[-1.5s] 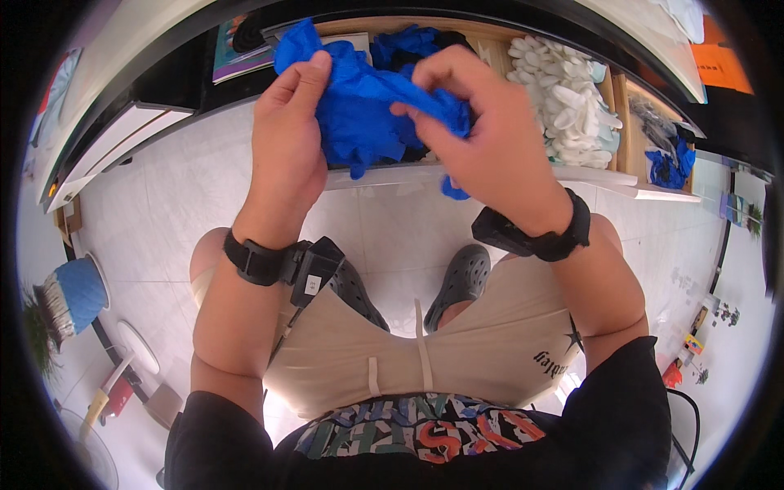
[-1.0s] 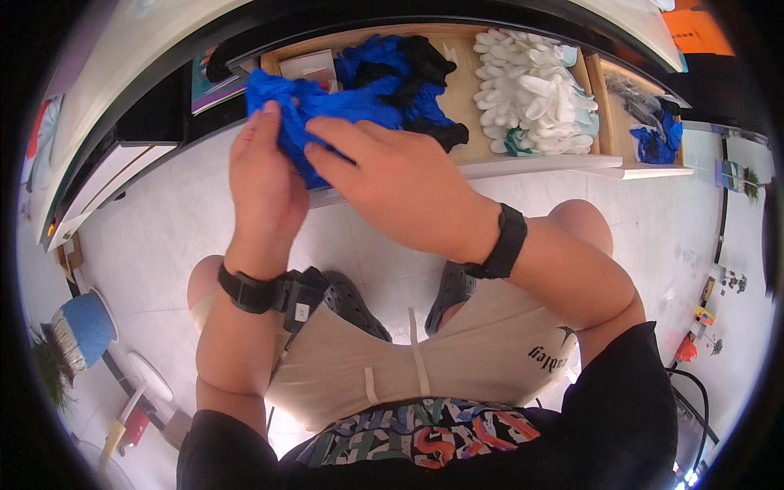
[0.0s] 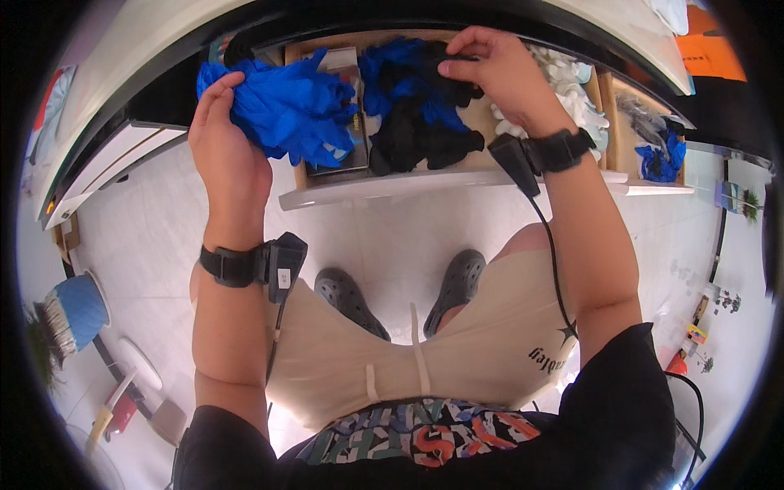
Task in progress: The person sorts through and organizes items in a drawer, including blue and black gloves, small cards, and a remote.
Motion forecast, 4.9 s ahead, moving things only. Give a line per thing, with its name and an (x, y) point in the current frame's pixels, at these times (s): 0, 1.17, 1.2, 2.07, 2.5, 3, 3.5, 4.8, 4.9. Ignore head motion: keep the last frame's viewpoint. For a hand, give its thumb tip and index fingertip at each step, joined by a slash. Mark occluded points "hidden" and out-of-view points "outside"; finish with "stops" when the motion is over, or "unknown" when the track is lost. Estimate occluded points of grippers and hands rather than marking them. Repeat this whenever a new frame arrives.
bundle of blue gloves: (282, 108) (298, 106) (298, 106) (306, 109) (305, 110) (307, 113) (314, 115) stops
black glove: (443, 76) outside stops
bunch of black gloves: (419, 138) (406, 141) (406, 141) (420, 140) (421, 143) (422, 146) (446, 157) (463, 94) (487, 91)
left hand: (222, 91)/(237, 72) (259, 85)/(257, 70) (260, 85)/(259, 70) (267, 81)/(270, 67) (266, 84)/(271, 67) (268, 86)/(274, 70) (273, 84)/(280, 68) stops
right hand: (442, 68)/(447, 52) (430, 131)/(416, 126) (430, 132)/(416, 128) (469, 165)/(453, 158) (461, 158)/(435, 137) (457, 171)/(456, 159) (461, 176)/(450, 155) (479, 101)/(474, 62) (499, 85)/(492, 60)

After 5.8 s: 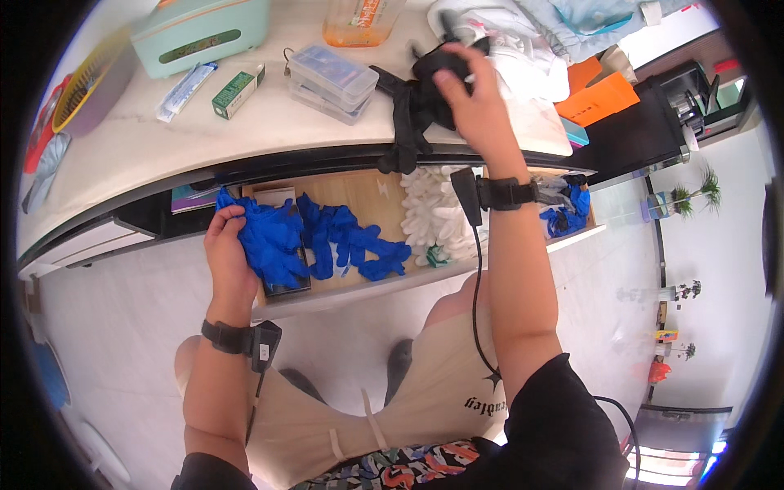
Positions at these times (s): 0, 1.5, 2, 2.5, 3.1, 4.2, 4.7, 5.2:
bundle of blue gloves: (267, 236) (264, 241) (283, 235) (300, 220) (260, 246) (301, 254) (287, 243) (278, 249)
bunch of black gloves: (443, 80) (446, 79) (471, 121) stops
blue glove: (355, 240) (355, 240) (355, 240) (355, 240) (355, 240) (346, 229) (342, 230) (329, 217)
left hand: (240, 218)/(241, 208) (233, 218)/(233, 207) (266, 221)/(269, 192) (259, 211)/(237, 172) (227, 203)/(244, 211) (303, 221)/(318, 215) (294, 225)/(294, 210) (266, 209)/(272, 199)
right hand: (441, 78)/(455, 49) (484, 105)/(481, 74) (306, 242)/(308, 182) (299, 227)/(299, 206) (332, 214)/(332, 203) (362, 201)/(351, 193) (351, 200)/(344, 202) (344, 204)/(333, 187)

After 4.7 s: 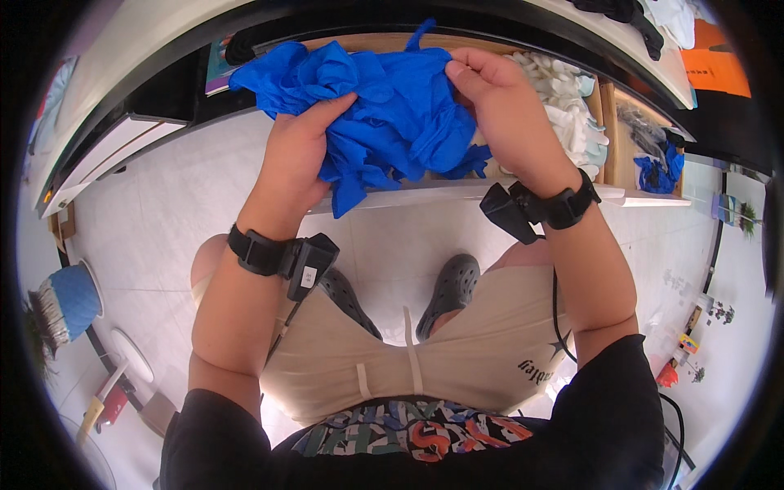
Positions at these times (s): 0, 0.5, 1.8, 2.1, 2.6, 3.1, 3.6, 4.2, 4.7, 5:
bundle of blue gloves: (341, 116) (326, 123) (362, 125) (332, 113) (314, 113) (350, 111) (307, 113) (353, 122) (349, 135) (350, 131)
blue glove: (423, 104) (406, 82) (387, 71) hidden hidden hidden hidden hidden hidden hidden
blue glove: (468, 162) (468, 162) (468, 162) (468, 162) (466, 166) (384, 76) hidden hidden hidden hidden
blue glove: hidden hidden hidden hidden (431, 127) (431, 127) (424, 130) (430, 105) (418, 136) (425, 123)
left hand: (352, 91)/(355, 74) (313, 69)/(324, 59) (380, 91)/(385, 80) (331, 73)/(345, 68) (314, 67)/(328, 65) (389, 97)/(379, 78) (308, 72)/(306, 64) (396, 116)/(382, 80) (377, 117)/(378, 85) (376, 113)/(378, 88)
right hand: (440, 67)/(428, 70) (432, 64)/(416, 42) (386, 95)/(400, 99) (413, 109)/(416, 113) (475, 164)/(462, 153) (436, 113)/(421, 100) (447, 150)/(435, 137) (426, 71)/(412, 82) (431, 77)/(440, 61) (427, 119)/(419, 87)

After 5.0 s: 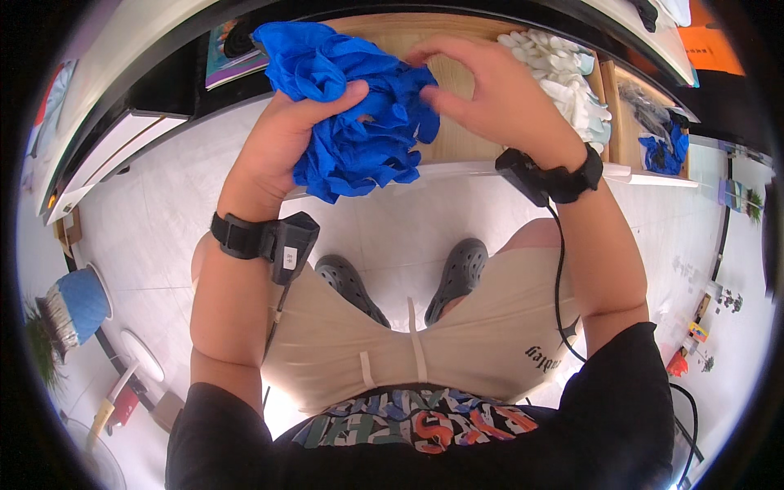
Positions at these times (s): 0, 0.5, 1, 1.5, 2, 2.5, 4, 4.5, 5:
bundle of blue gloves: (343, 108) (326, 100) (336, 106) (320, 107) (256, 98) (323, 102) (327, 88) (286, 90) (334, 82)
blue glove: (419, 98) (469, 74) (433, 41) (369, 109) hidden hidden hidden hidden hidden
blue glove: hidden (412, 95) (408, 97) (406, 98) (405, 98) (391, 49) (344, 101) hidden hidden
blue glove: hidden hidden hidden hidden hidden (408, 114) (408, 114) (413, 102) (417, 67)
left hand: (367, 87)/(370, 66) (317, 50)/(347, 54) (321, 41)/(361, 74) (297, 52)/(313, 51) (227, 54)/(242, 53) (329, 50)/(349, 55) (343, 60)/(346, 50) (273, 44)/(281, 40) (387, 99)/(373, 51)
right hand: (422, 94)/(412, 64) (447, 17)/(429, 33) (413, 31)/(409, 20) (381, 89)/(363, 71) (417, 98)/(408, 82) (417, 68)/(388, 13) (423, 36)/(421, 28) (422, 88)/(416, 77) (411, 36)/(422, 22)

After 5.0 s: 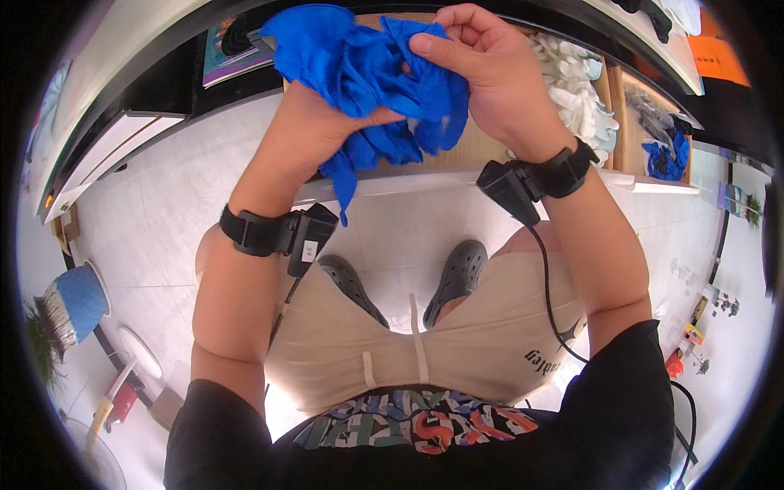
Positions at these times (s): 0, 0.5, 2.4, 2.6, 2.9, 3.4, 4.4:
bundle of blue gloves: (341, 86) (336, 101) (273, 108) (305, 99) (331, 101) (330, 87) (287, 74)
blue glove: (431, 76) (430, 38) hidden hidden hidden hidden hidden
blue glove: hidden hidden (385, 69) (394, 71) (407, 77) (384, 58) (465, 55)
left hand: (397, 106)/(383, 53) (339, 53)/(358, 43) (285, 65)/(293, 58) (337, 83)/(331, 64) (362, 88)/(363, 59) (287, 48)/(331, 28) (288, 33)/(294, 24)
right hand: (424, 40)/(435, 25) (491, 6)/outside (389, 56)/(386, 24) (398, 45)/(392, 10) (406, 39)/outside (394, 94)/(386, 18) (503, 32)/(493, 28)

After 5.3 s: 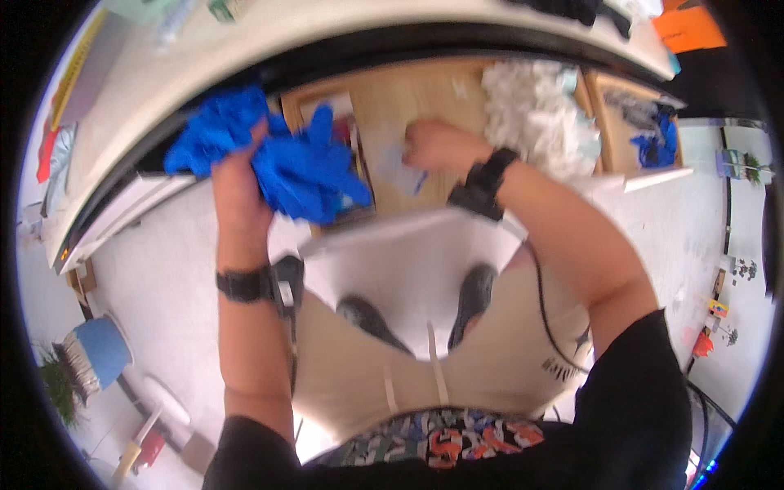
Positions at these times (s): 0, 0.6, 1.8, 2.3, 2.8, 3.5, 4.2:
bundle of blue gloves: (276, 157) (288, 153) (276, 157) (278, 147) (323, 240) (567, 82) outside
small white and blue card packet: (404, 169) hidden (403, 195) (229, 4) outside outside hidden
left hand: (261, 124)/(255, 110) (290, 116)/(282, 103) (275, 121)/(271, 109) (282, 112)/(276, 101) (345, 218)/(348, 196) (578, 92)/(562, 68) (540, 3)/outside
right hand: (407, 162)/(417, 150) (396, 211)/(403, 199) (408, 187)/(398, 177) outside (335, 305)/(341, 199) (637, 232)/(622, 221) (625, 163)/(629, 159)

